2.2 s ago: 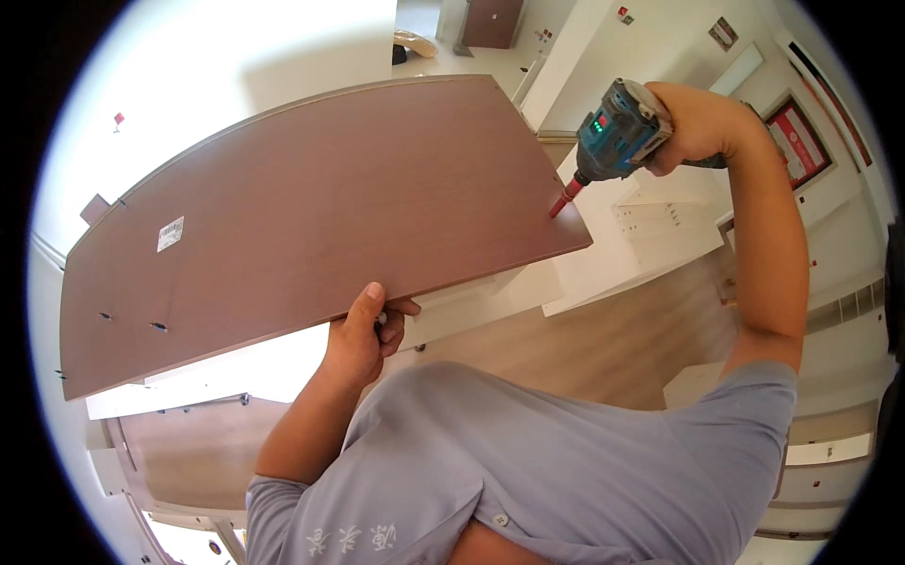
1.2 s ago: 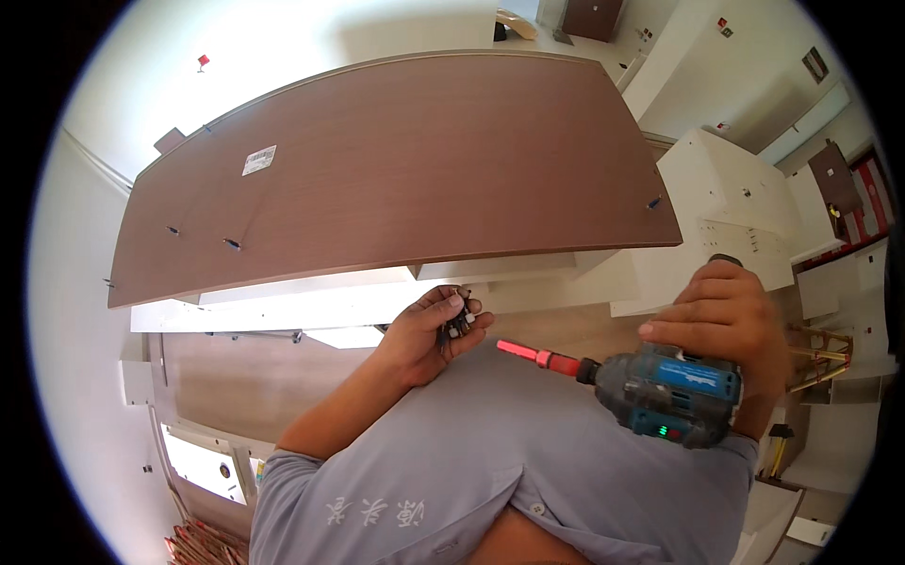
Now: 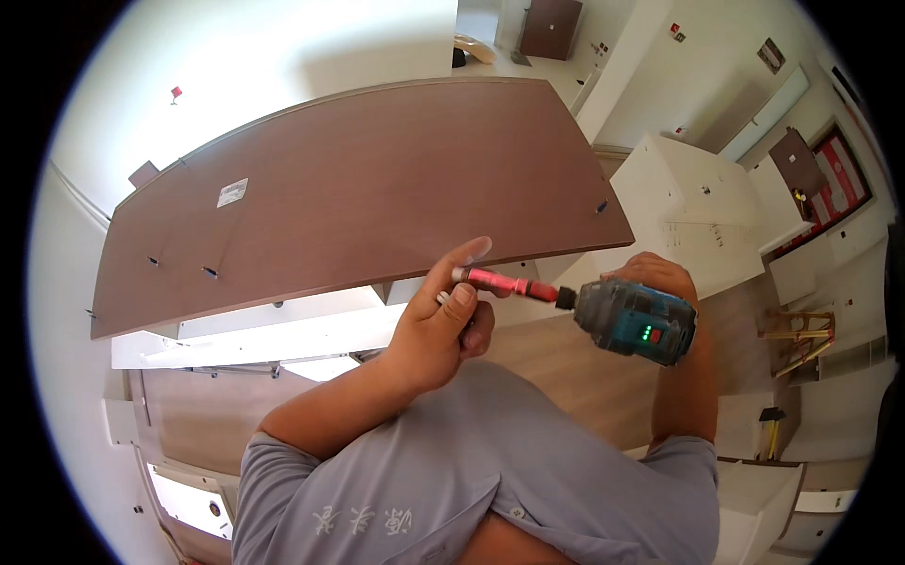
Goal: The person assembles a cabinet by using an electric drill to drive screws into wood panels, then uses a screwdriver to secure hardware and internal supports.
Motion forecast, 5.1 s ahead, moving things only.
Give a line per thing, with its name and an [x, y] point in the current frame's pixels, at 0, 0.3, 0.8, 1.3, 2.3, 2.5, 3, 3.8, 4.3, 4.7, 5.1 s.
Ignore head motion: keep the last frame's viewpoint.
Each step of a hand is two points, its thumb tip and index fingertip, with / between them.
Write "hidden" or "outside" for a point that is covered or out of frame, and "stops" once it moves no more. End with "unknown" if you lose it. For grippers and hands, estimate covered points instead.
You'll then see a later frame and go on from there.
blue cordless drill: [633, 319] [671, 225] [692, 136] [659, 109] [713, 205] [653, 309] [629, 365] [623, 331] [630, 111] [606, 49] [574, 33]
handful of connector screws: [450, 301] [434, 295] [419, 286] [422, 285] [426, 341] [421, 328] [440, 299] [475, 314] [436, 318] stops
blue connector screw: [461, 274] [539, 193] [607, 177] stops
blue connector screw: hidden hidden hidden hidden hidden hidden [452, 319] [451, 251] [545, 124] [551, 89] [550, 88]
left hand: [469, 285]/[495, 275] [458, 292]/[469, 291] [442, 269]/[440, 284] [443, 266]/[442, 281] [423, 305]/[448, 316] [407, 284]/[448, 307] [417, 240]/[449, 288] [460, 249]/[483, 251] [441, 271]/[449, 284] [431, 257]/[424, 282] [437, 262]/[425, 291]
right hand: [615, 322]/[607, 282] [658, 262]/[676, 216] [713, 180]/[699, 150] [696, 151]/[682, 132] [709, 219]/[696, 170] [656, 302]/[637, 260] [627, 328]/[613, 294] [632, 293]/[616, 262] [644, 150]/[643, 124] [624, 79]/[622, 71] [606, 57]/[605, 52]

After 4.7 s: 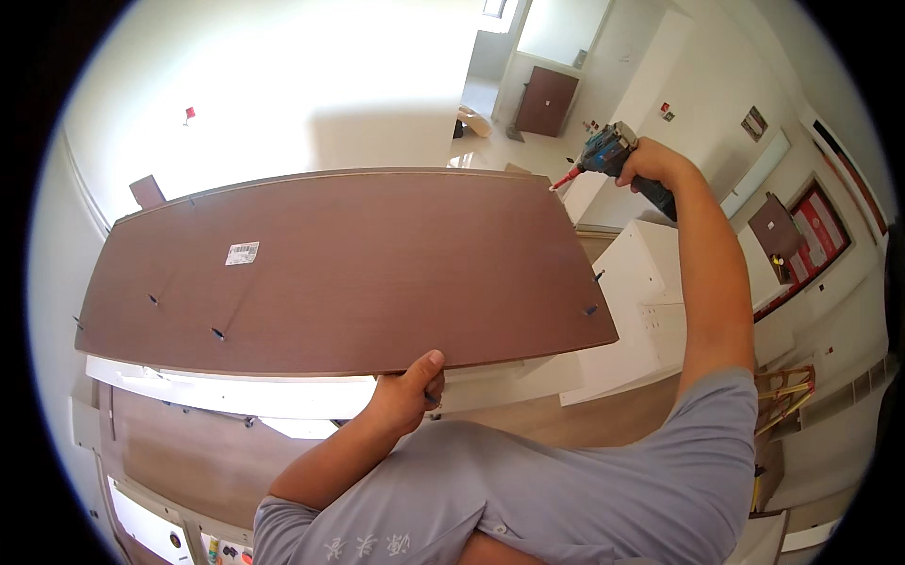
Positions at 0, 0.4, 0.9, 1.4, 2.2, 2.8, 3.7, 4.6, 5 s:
blue cordless drill: [608, 151] [580, 133] [590, 135] [591, 137] [572, 439] [331, 372] hidden hidden hidden
handful of connector screws: [430, 398] [432, 403] [432, 400] [435, 394] [276, 473] [230, 509] hidden hidden hidden
left hand: [437, 350]/[427, 370] [441, 355]/[428, 379] [440, 348]/[428, 373] [441, 344]/[429, 369] [274, 457]/[281, 463] [222, 494]/[227, 493] [194, 392]/[196, 397] [219, 355]/[218, 342] [205, 434]/[208, 422]
right hand: [621, 182]/[620, 173] [607, 159]/[606, 153] [610, 162]/[609, 157] [613, 160]/[611, 154] [532, 423]/[553, 388] [332, 405]/[333, 381] [327, 399]/[332, 384] [307, 552]/[319, 547] [322, 475]/[322, 469]

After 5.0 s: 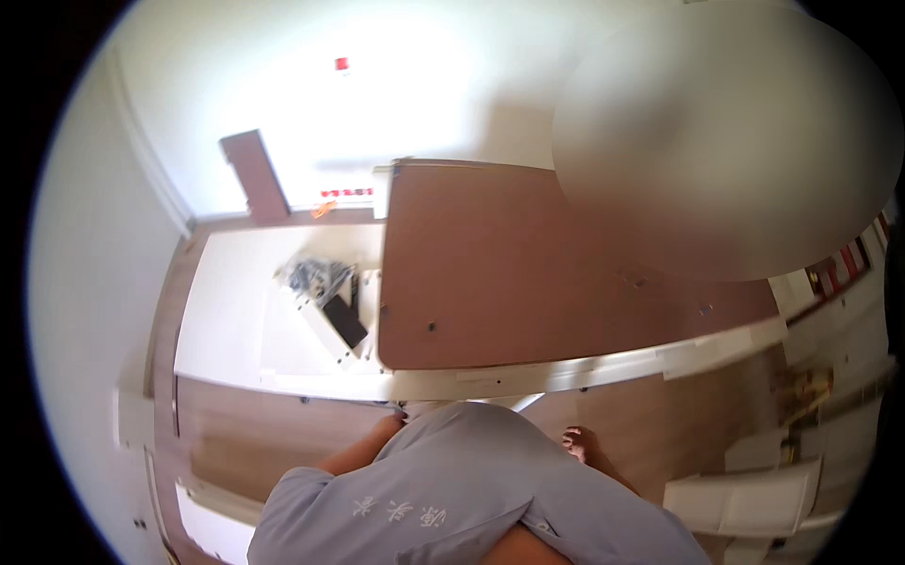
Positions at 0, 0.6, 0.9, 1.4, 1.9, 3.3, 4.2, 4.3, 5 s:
long brown wood panel: [566, 268] [566, 268] [566, 268] [621, 260] [559, 309] [616, 392] [618, 392] [624, 393] [705, 387]
left hand: [405, 428]/[403, 414] [347, 434]/[349, 433] [347, 309]/[359, 307] [399, 229]/[412, 223] [392, 279]/[401, 240] [730, 365]/[729, 347] [722, 373]/[723, 355] [721, 380]/[722, 359] [707, 434]/[726, 393]
right hand: [561, 436]/[555, 432] [536, 443]/[533, 440] [606, 396]/[597, 396] [690, 313]/[680, 298] [697, 378]/[694, 359] [597, 449]/[590, 434] [602, 441]/[588, 440] [607, 445]/[595, 447] [740, 401]/[746, 385]

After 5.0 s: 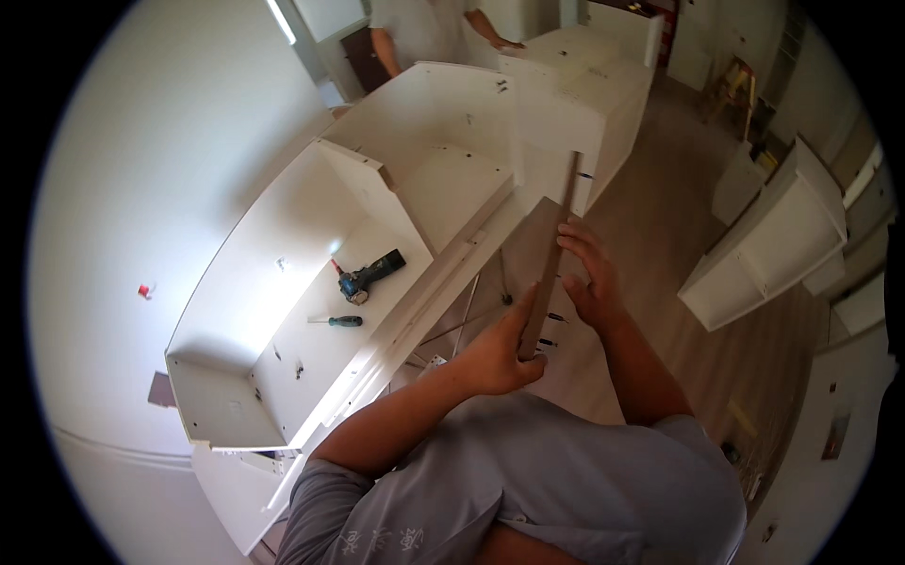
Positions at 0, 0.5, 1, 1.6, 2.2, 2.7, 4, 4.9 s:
long brown wood panel: [549, 261] [514, 300] [465, 270] [448, 263] [482, 252] [482, 252] hidden hidden
left hand: [540, 361]/[531, 286] [473, 353]/[473, 330] [427, 444]/[421, 439] [439, 526]/[436, 525] [391, 517]/[388, 514] outside outside outside
right hand: [562, 278]/[564, 243] [537, 278]/[529, 248] [451, 222]/[438, 193] [427, 208]/[414, 172] [547, 435]/[547, 429] [374, 470]/[376, 463] [256, 521]/[248, 505] [207, 498]/[203, 486]

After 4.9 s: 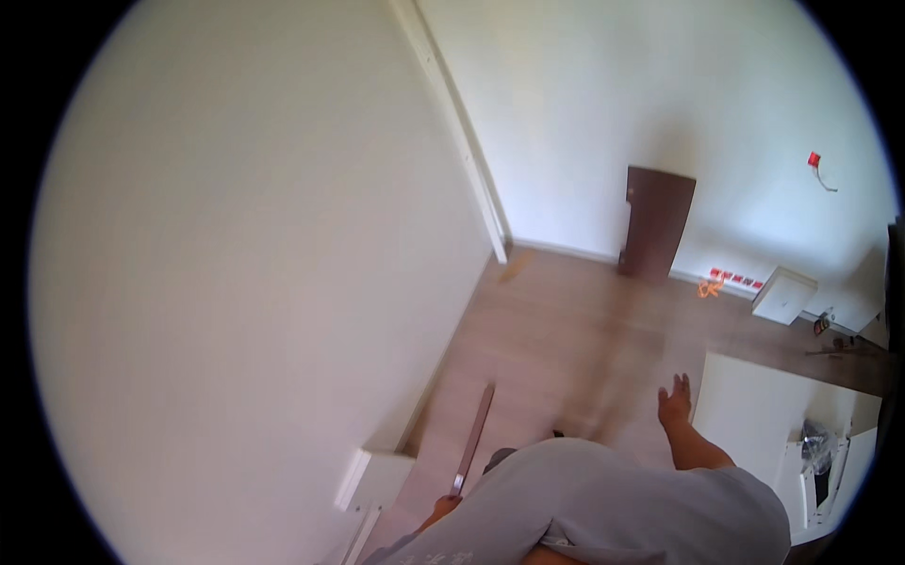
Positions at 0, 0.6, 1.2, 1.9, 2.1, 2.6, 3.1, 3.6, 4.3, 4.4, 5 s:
long narrow white strip: [455, 120] [455, 120] [455, 120] [455, 120] [424, 74] [553, 77] [788, 163] [871, 405] hidden hidden hidden
left hand: [462, 498]/[461, 493] [460, 316]/[461, 318] [488, 215]/[489, 216] [476, 155]/[452, 157] [490, 168]/[473, 163] [548, 199]/[545, 184] [599, 273]/[608, 260] [655, 375]/[666, 373] [711, 497]/[721, 491] [711, 502]/[722, 495] [731, 549]/[737, 538]
right hand: [662, 393]/[678, 378] [635, 309]/[652, 310] [661, 255]/[679, 255] [627, 296]/[638, 307] [610, 306]/[619, 316] [560, 365]/[562, 369] [515, 469]/[517, 471] [497, 479]/[493, 481] [504, 562]/[506, 562] outside outside

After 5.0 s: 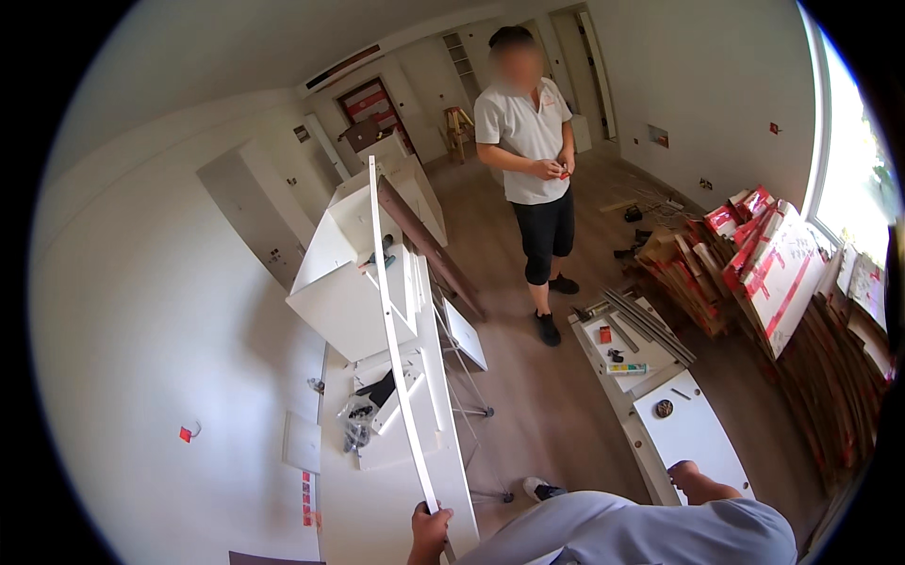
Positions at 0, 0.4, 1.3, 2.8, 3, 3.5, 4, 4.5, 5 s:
long narrow white strip: [392, 332] [368, 278] [365, 253] [361, 256] [362, 251] [364, 241] [364, 241] [366, 235] [366, 228]
left hand: [448, 512]/[440, 508] [404, 416]/[401, 414] [360, 347]/[366, 352] [355, 306]/[363, 310] [356, 300]/[363, 306] [357, 287]/[363, 296] [354, 337]/[361, 346] [356, 339]/[360, 344] [354, 317]/[358, 322]
right hand: [669, 483]/[667, 480] [639, 441]/[635, 436] [590, 334]/[591, 335] [600, 382]/[602, 383] [596, 388]/[598, 389] [596, 394]/[597, 396] [588, 383]/[585, 382] [566, 365]/[562, 362] [598, 390]/[598, 390]

